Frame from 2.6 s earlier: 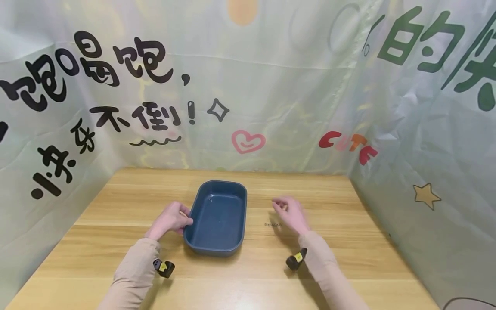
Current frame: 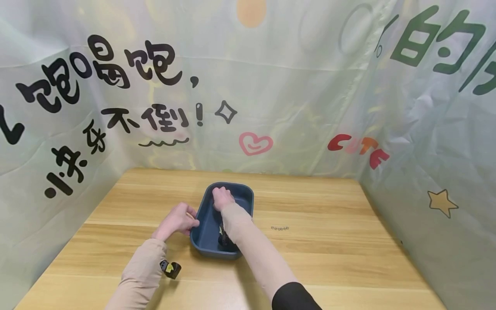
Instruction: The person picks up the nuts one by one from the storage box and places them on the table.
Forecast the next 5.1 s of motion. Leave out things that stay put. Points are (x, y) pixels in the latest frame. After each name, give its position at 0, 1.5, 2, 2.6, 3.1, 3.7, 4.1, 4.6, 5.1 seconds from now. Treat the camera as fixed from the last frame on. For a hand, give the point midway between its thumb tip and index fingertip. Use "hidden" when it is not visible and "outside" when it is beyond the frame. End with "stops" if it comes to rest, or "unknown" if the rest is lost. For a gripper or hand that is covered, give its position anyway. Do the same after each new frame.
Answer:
small metal nut: hidden hidden (224, 204) (233, 207) (246, 209) (271, 218) (286, 219) (294, 223) (291, 227)
right hand: (218, 202) (220, 203) (227, 204) (236, 208) (250, 212) (276, 219) (290, 221) (299, 225) (296, 228)

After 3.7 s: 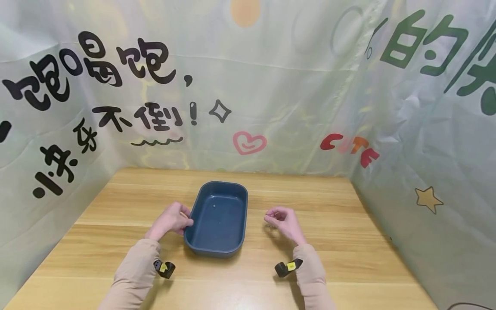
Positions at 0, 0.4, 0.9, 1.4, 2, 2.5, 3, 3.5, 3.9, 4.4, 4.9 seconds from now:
small metal nut: (265, 216) (280, 217) (288, 221) (285, 225) stops
right hand: (270, 218) (284, 219) (292, 223) (290, 226) (287, 228) (288, 228) (283, 208) (225, 200) (219, 202) stops

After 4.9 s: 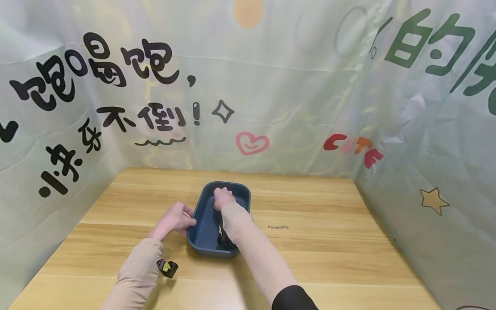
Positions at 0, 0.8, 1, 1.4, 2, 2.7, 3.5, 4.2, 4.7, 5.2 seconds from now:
small metal nut: hidden hidden hidden hidden (215, 205) (220, 203) (240, 208) (281, 218) (288, 226) hidden
right hand: (220, 202) (217, 205) (216, 205) (216, 207) (217, 206) (223, 205) (244, 210) (285, 221) (294, 227) unknown

